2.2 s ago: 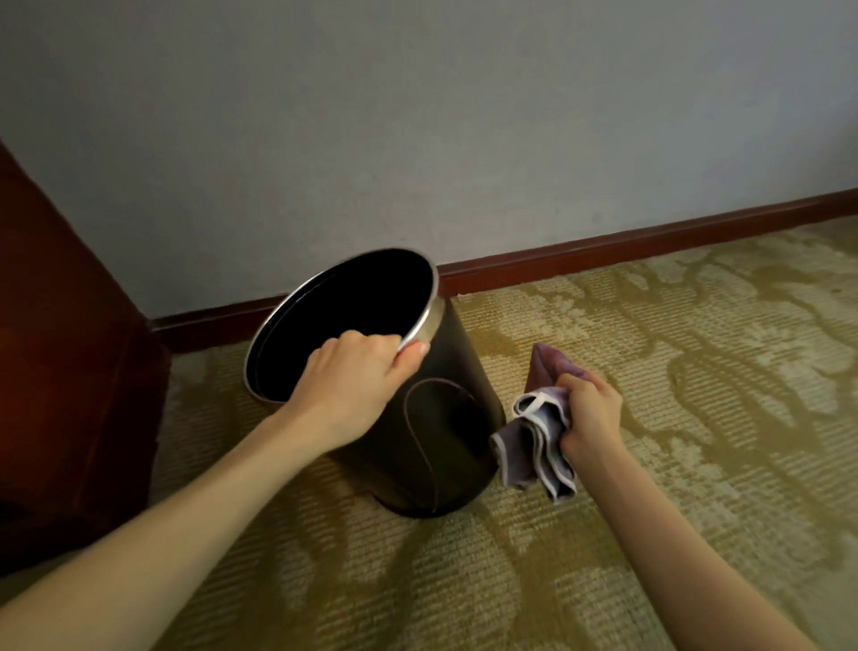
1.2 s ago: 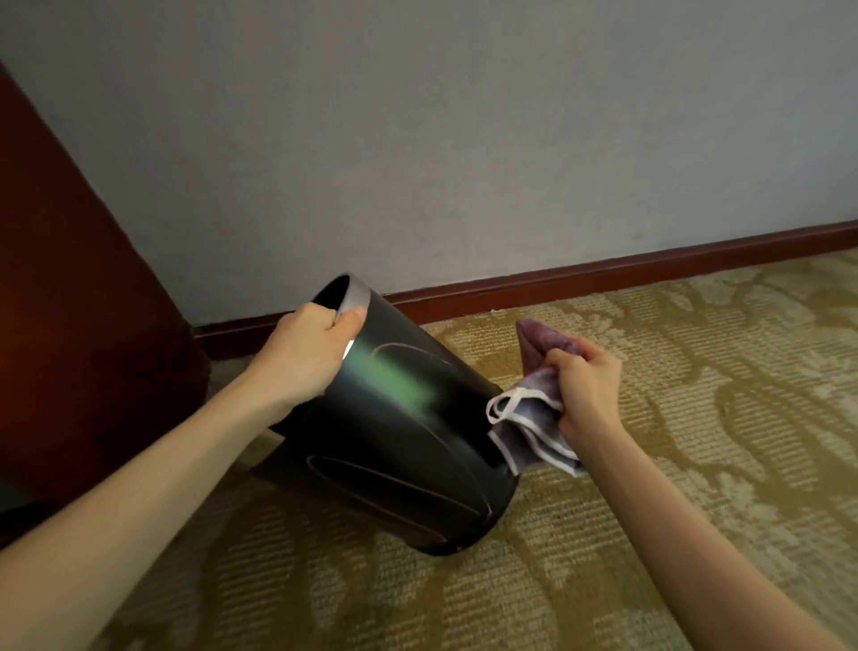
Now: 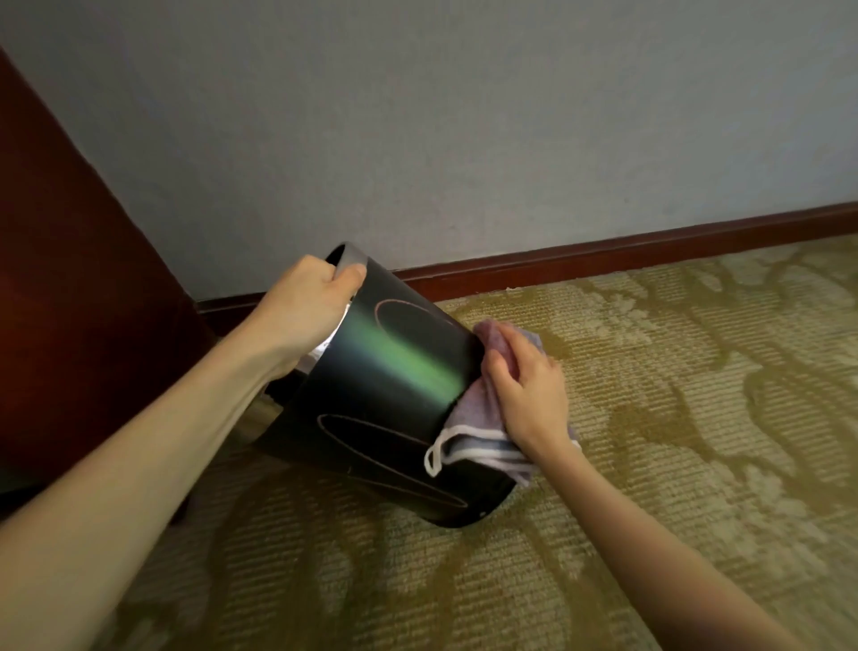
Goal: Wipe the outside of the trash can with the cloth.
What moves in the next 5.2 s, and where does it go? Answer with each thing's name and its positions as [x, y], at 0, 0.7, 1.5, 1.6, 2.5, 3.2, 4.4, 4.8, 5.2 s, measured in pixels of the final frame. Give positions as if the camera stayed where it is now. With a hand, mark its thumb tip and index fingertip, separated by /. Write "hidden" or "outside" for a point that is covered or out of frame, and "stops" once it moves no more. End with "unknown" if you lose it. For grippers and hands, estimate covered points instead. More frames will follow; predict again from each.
black trash can with silver rim: [383, 389] [378, 378] [358, 386] [354, 387] [373, 392] [370, 381] [390, 383] [391, 385] [400, 396]
purple cloth with white trim: [485, 409] [475, 434] [466, 397] [452, 406] [464, 375] [430, 430] [416, 401] [417, 391] [424, 333]
left hand: [359, 260]/[334, 298] [375, 243]/[345, 287] [330, 253]/[314, 309] [325, 254]/[309, 305] [345, 261]/[321, 311] [346, 246]/[327, 291] [375, 244]/[348, 292] [381, 250]/[348, 290] [384, 254]/[364, 304]
right hand: [491, 353]/[492, 328] [486, 392]/[507, 349] [473, 342]/[476, 313] [461, 354]/[467, 316] [455, 317]/[456, 307] [400, 402]/[423, 347] [388, 362]/[405, 311] [404, 333]/[413, 296] [419, 262]/[412, 257]

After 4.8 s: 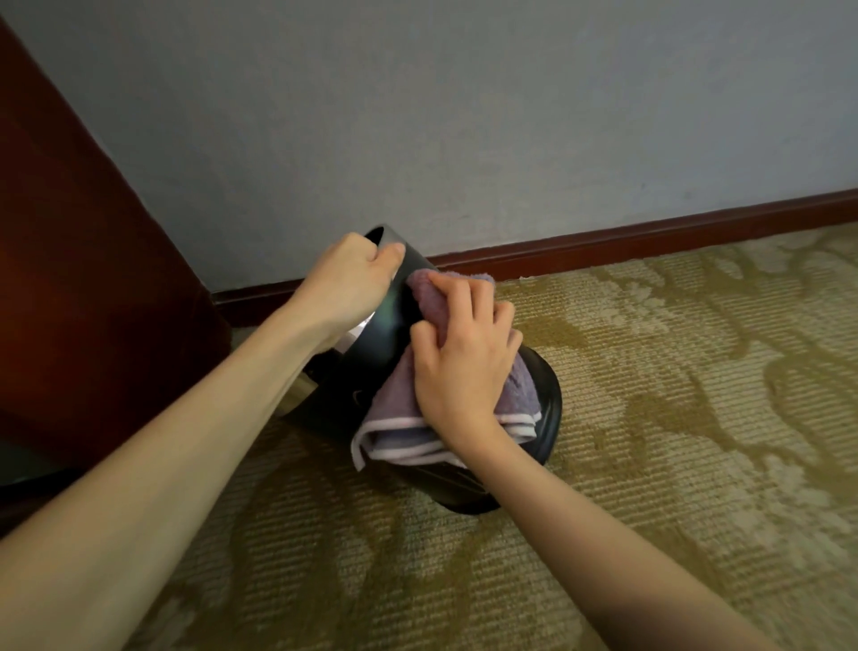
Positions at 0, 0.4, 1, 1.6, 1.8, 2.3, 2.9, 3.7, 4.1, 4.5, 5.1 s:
black trash can with silver rim: [410, 373] [420, 384] [420, 370] [418, 374] [394, 366] [407, 377] [435, 376] [541, 417] [547, 426] [509, 419] [413, 394]
purple cloth with white trim: [436, 378] [441, 321] [420, 362] [455, 362] [455, 395] [505, 374] [517, 437] [665, 481] [655, 486] [639, 477] [540, 421]
left hand: [399, 237]/[367, 277] [402, 241]/[383, 292] [408, 233]/[391, 277] [397, 229]/[381, 279] [367, 225]/[355, 268] [397, 239]/[374, 287] [443, 227]/[429, 271] [662, 412]/[615, 433] [556, 500]/[496, 472] [570, 419]/[506, 434] [399, 265]/[352, 316]
right hand: [423, 321]/[431, 284] [436, 250]/[429, 244] [422, 292]/[437, 265] [465, 296]/[473, 277] [442, 353]/[459, 310] [509, 313]/[500, 311] [539, 385]/[548, 358] [681, 421]/[675, 401] [674, 426]/[667, 410] [666, 418]/[659, 396] [558, 360]/[548, 328]

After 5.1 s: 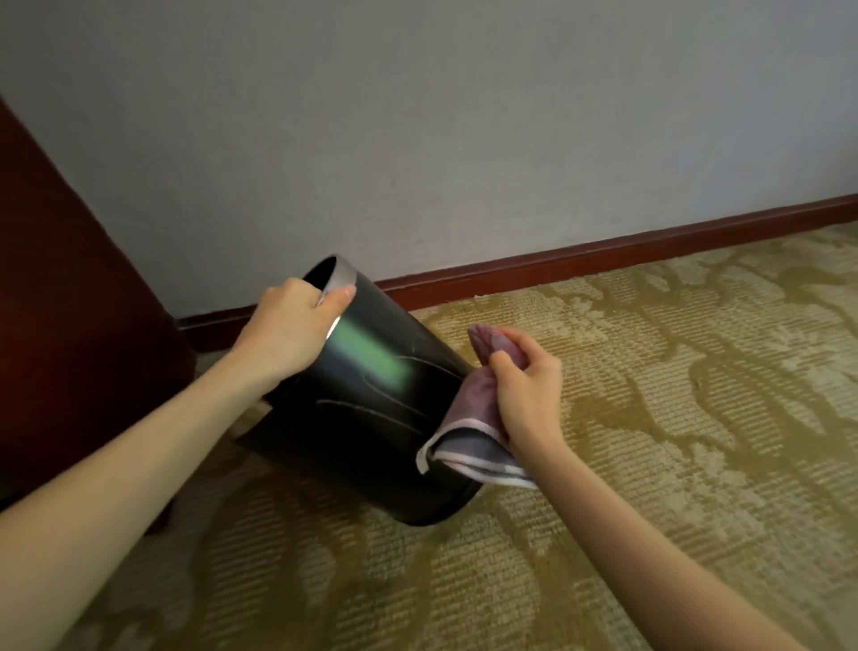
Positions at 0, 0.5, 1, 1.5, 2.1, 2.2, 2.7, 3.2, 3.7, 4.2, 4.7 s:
purple cloth with white trim: [479, 413] [451, 421] [467, 392] [439, 435] [465, 383] [463, 392] [444, 441] [445, 380] [401, 406] [417, 367] [396, 372]
left hand: [347, 280]/[305, 324] [343, 257]/[327, 302] [334, 270]/[324, 315] [343, 260]/[326, 299] [332, 273]/[316, 323] [338, 270]/[319, 319] [359, 268]/[342, 311] [340, 280]/[312, 321] [351, 263]/[326, 301] [344, 274]/[322, 316] [346, 269]/[323, 310]
right hand: [491, 359]/[483, 332] [456, 371]/[461, 340] [460, 338]/[452, 332] [448, 399]/[471, 364] [453, 329]/[440, 327] [460, 336]/[448, 332] [468, 389]/[483, 368] [453, 312]/[444, 326] [402, 355]/[426, 322] [414, 295]/[412, 296] [406, 301]/[416, 291]

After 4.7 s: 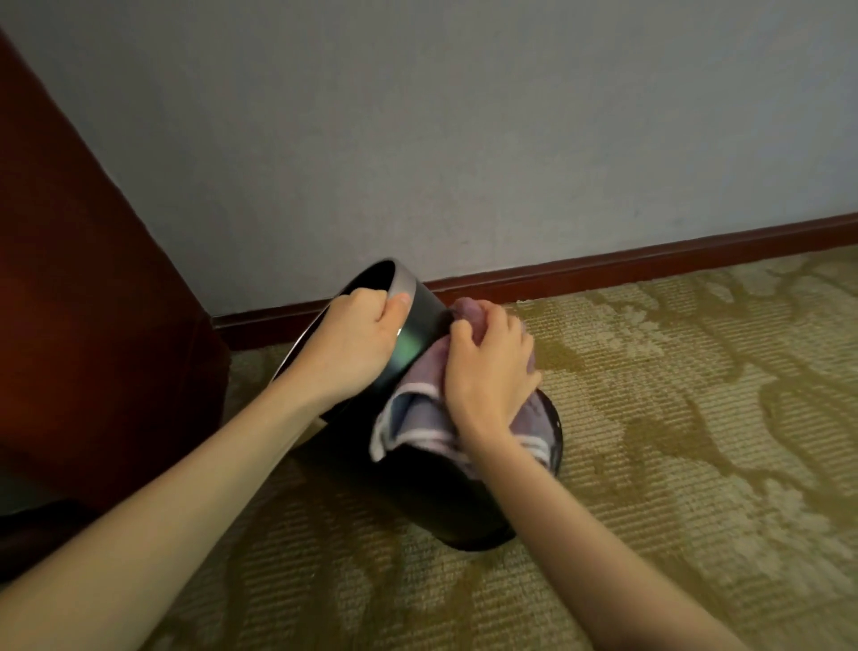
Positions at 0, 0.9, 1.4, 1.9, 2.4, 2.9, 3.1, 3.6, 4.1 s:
black trash can with silver rim: [421, 409] [418, 414] [427, 397] [424, 388] [401, 388] [432, 380] [419, 373] [417, 381] [424, 380]
purple cloth with white trim: [449, 396] [470, 342] [422, 391] [422, 374] [491, 370] [462, 391] [425, 387] [516, 424] [578, 446]
left hand: [403, 284]/[378, 331] [425, 306]/[408, 359] [412, 278]/[404, 318] [410, 259]/[400, 283] [366, 258]/[355, 278] [409, 253]/[405, 275] [398, 250]/[396, 273] [425, 254]/[415, 281] [446, 255]/[425, 265]
right hand: [463, 319]/[472, 306] [441, 292]/[448, 307] [413, 326]/[445, 290] [411, 322]/[439, 283] [469, 318]/[462, 314] [486, 337]/[508, 310] [419, 342]/[448, 297] [518, 381]/[528, 348] [615, 401]/[608, 386]

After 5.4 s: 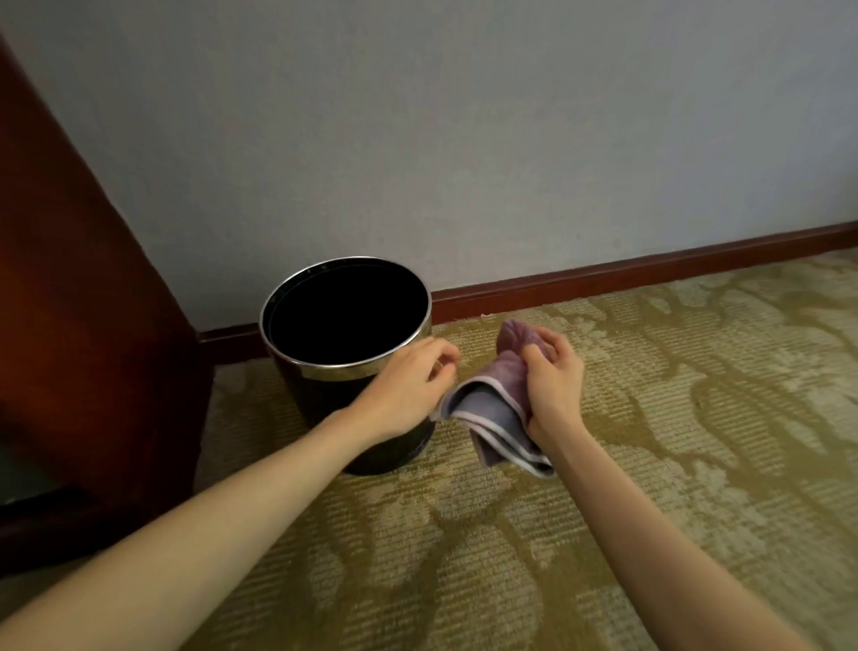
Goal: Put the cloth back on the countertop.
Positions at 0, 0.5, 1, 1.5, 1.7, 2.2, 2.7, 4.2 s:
purple cloth with white trim: [501, 400] [440, 361] [418, 66] hidden hidden hidden hidden hidden
left hand: [456, 360]/[460, 351] [424, 315]/[451, 316] [379, 30]/[417, 64] unknown
right hand: [523, 349]/[523, 333] [424, 356]/[444, 295] outside unknown

